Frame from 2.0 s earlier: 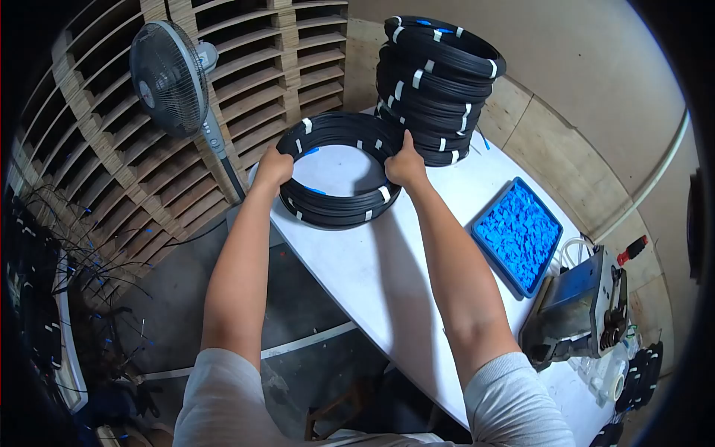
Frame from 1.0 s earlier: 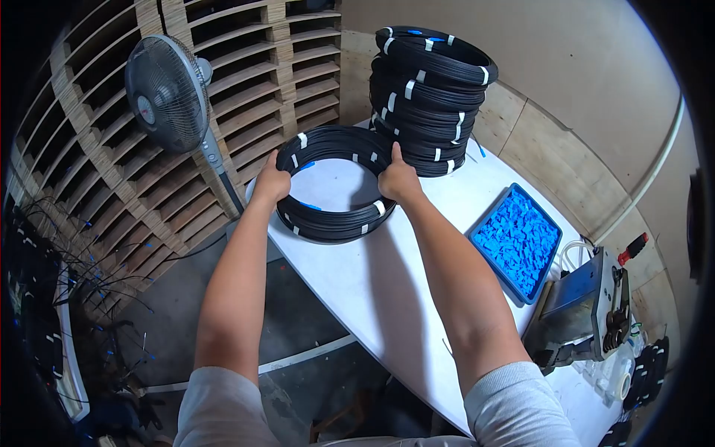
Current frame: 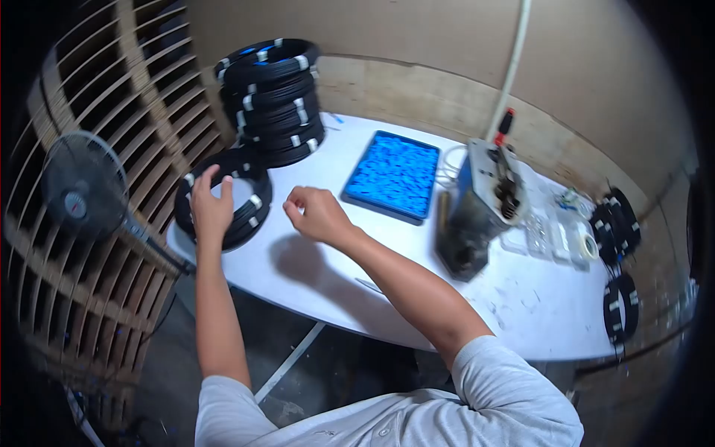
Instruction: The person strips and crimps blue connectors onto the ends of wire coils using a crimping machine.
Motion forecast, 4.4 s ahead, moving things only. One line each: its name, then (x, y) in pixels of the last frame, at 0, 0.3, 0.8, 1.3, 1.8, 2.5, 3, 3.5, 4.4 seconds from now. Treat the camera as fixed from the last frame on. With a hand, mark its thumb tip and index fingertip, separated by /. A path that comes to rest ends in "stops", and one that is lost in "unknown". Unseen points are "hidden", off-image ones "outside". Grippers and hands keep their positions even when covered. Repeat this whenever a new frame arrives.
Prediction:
black wire coil with loose blue-tipped ends: (621, 307) (621, 307) (621, 307) (621, 307) (623, 307) (614, 310) (614, 310) (626, 305) (640, 228)
left hand: (227, 178)/(215, 167) (479, 233)/(477, 217) (607, 318)/(606, 307) (624, 292)/(622, 282) (617, 295)/(610, 269) (605, 298)/(604, 280) (605, 297)/(604, 281) (613, 292)/(615, 271) (626, 197)/(618, 191)
right hand: (289, 204)/(292, 206) (430, 262)/(432, 252) (613, 362)/(612, 362) (630, 325)/(630, 327) (634, 321)/(639, 322) (621, 332)/(626, 330) (621, 332)/(626, 330) (636, 324)/(640, 321) (656, 247)/(654, 249)

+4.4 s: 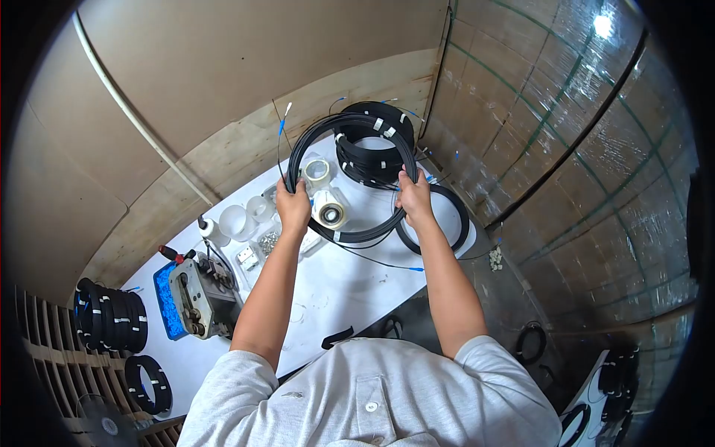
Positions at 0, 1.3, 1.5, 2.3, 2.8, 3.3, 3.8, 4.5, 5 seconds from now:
black wire coil with loose blue-tipped ends: (352, 178) (348, 233) (347, 238) (333, 286) (332, 305) (331, 305) (326, 298) (325, 315) (327, 319)
left hand: (300, 177)/(291, 175) (309, 227)/(307, 225) (307, 230)/(306, 227) (291, 276)/(290, 274) (289, 294)/(289, 293) (288, 299)/(282, 289) (293, 307)/(288, 301) (281, 309)/(280, 296) (270, 299)/(282, 297)
right hand: (400, 170)/(401, 169) (386, 233)/(388, 230) (385, 238)/(387, 234) (374, 289)/(377, 287) (373, 311)/(376, 309) (372, 312)/(377, 304) (366, 310)/(372, 303) (373, 311)/(375, 302) (371, 311)/(378, 306)

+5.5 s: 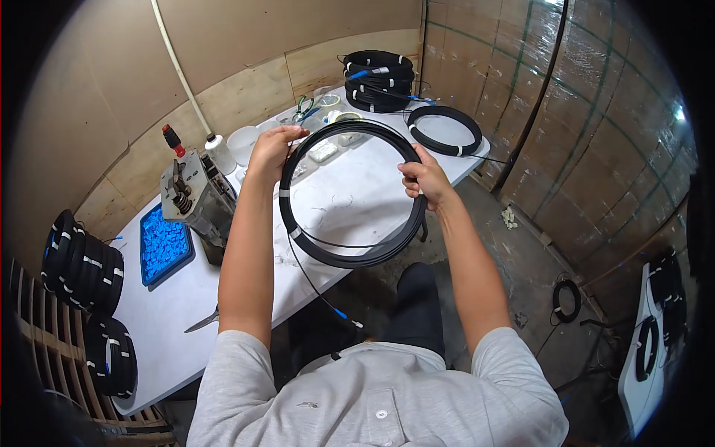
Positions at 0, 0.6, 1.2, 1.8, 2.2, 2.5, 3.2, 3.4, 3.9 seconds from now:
black wire coil with loose blue-tipped ends: (353, 193) (359, 167) (358, 167) (354, 170) (363, 192) (360, 185) (356, 189) (346, 199) (347, 207)
left hand: (294, 123)/(301, 128) (304, 147)/(304, 154) (308, 169)/(304, 161) (303, 157)/(305, 145) (326, 162)/(325, 151) (307, 164)/(313, 141) (307, 168)/(309, 165) (305, 178)/(303, 176) (307, 189)/(301, 185)
right hand: (398, 166)/(403, 155) (408, 157)/(414, 147) (408, 162)/(416, 156) (362, 144)/(363, 117) (337, 146)/(315, 137) (376, 132)/(362, 113) (388, 145)/(386, 131) (376, 160)/(373, 151) (375, 171)/(377, 165)

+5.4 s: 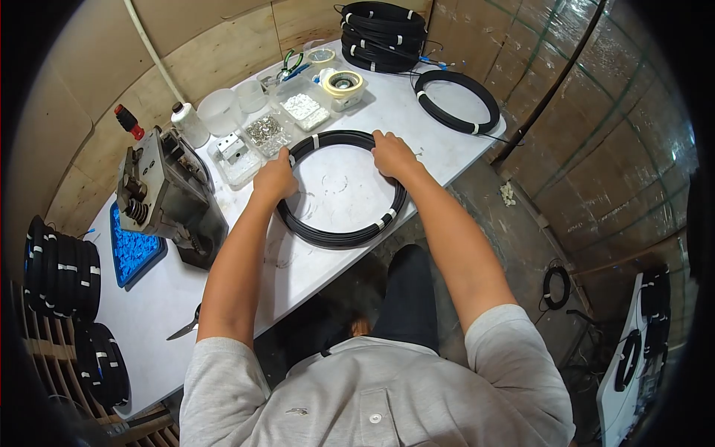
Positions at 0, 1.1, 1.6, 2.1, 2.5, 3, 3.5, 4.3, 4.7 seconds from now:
black wire coil with loose blue-tipped ends: (341, 188) (340, 189) (340, 191) (341, 189) (343, 193) (344, 196) (344, 205) (332, 195) (323, 201)
left hand: (287, 179)/(283, 156) (286, 178)/(284, 152) (288, 178)/(284, 157) (276, 174)/(282, 174) (271, 204)/(277, 202) (272, 245)/(274, 243) (281, 252)/(281, 247) (230, 254)/(227, 251) (203, 259)/(202, 257)
right hand: (375, 151)/(379, 142) (363, 145)/(375, 139) (306, 136)/(320, 136) (275, 163)/(282, 161) (272, 204)/(268, 194) (274, 216)/(271, 206) (280, 240)/(273, 228) (252, 216)/(249, 212) (223, 249)/(208, 240)

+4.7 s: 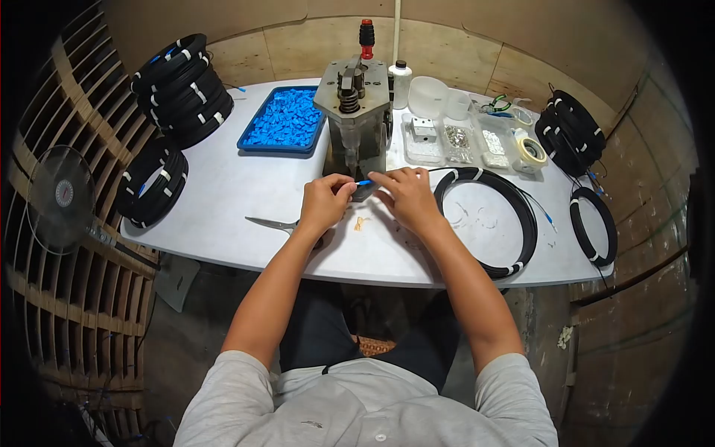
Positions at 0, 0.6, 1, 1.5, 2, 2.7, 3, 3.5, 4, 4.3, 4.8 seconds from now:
black wire coil with loose blue-tipped ends: (484, 222) (480, 221) (478, 219) (476, 218) (475, 218) (475, 220) (474, 220) (476, 219) (475, 219) (474, 218) (472, 213)
left hand: (353, 186)/(352, 185) (344, 170)/(345, 171) (342, 172)/(341, 174) (341, 172)/(343, 173) (340, 178)/(343, 173) stops
right hand: (378, 194)/(372, 176) (374, 178)/(374, 173) (373, 184)/(370, 175) (376, 184)/(371, 175) (376, 182)/(370, 175) (375, 184)/(368, 176) (370, 182)/(369, 175) (375, 183)/(370, 175) (379, 184)/(370, 175) stops

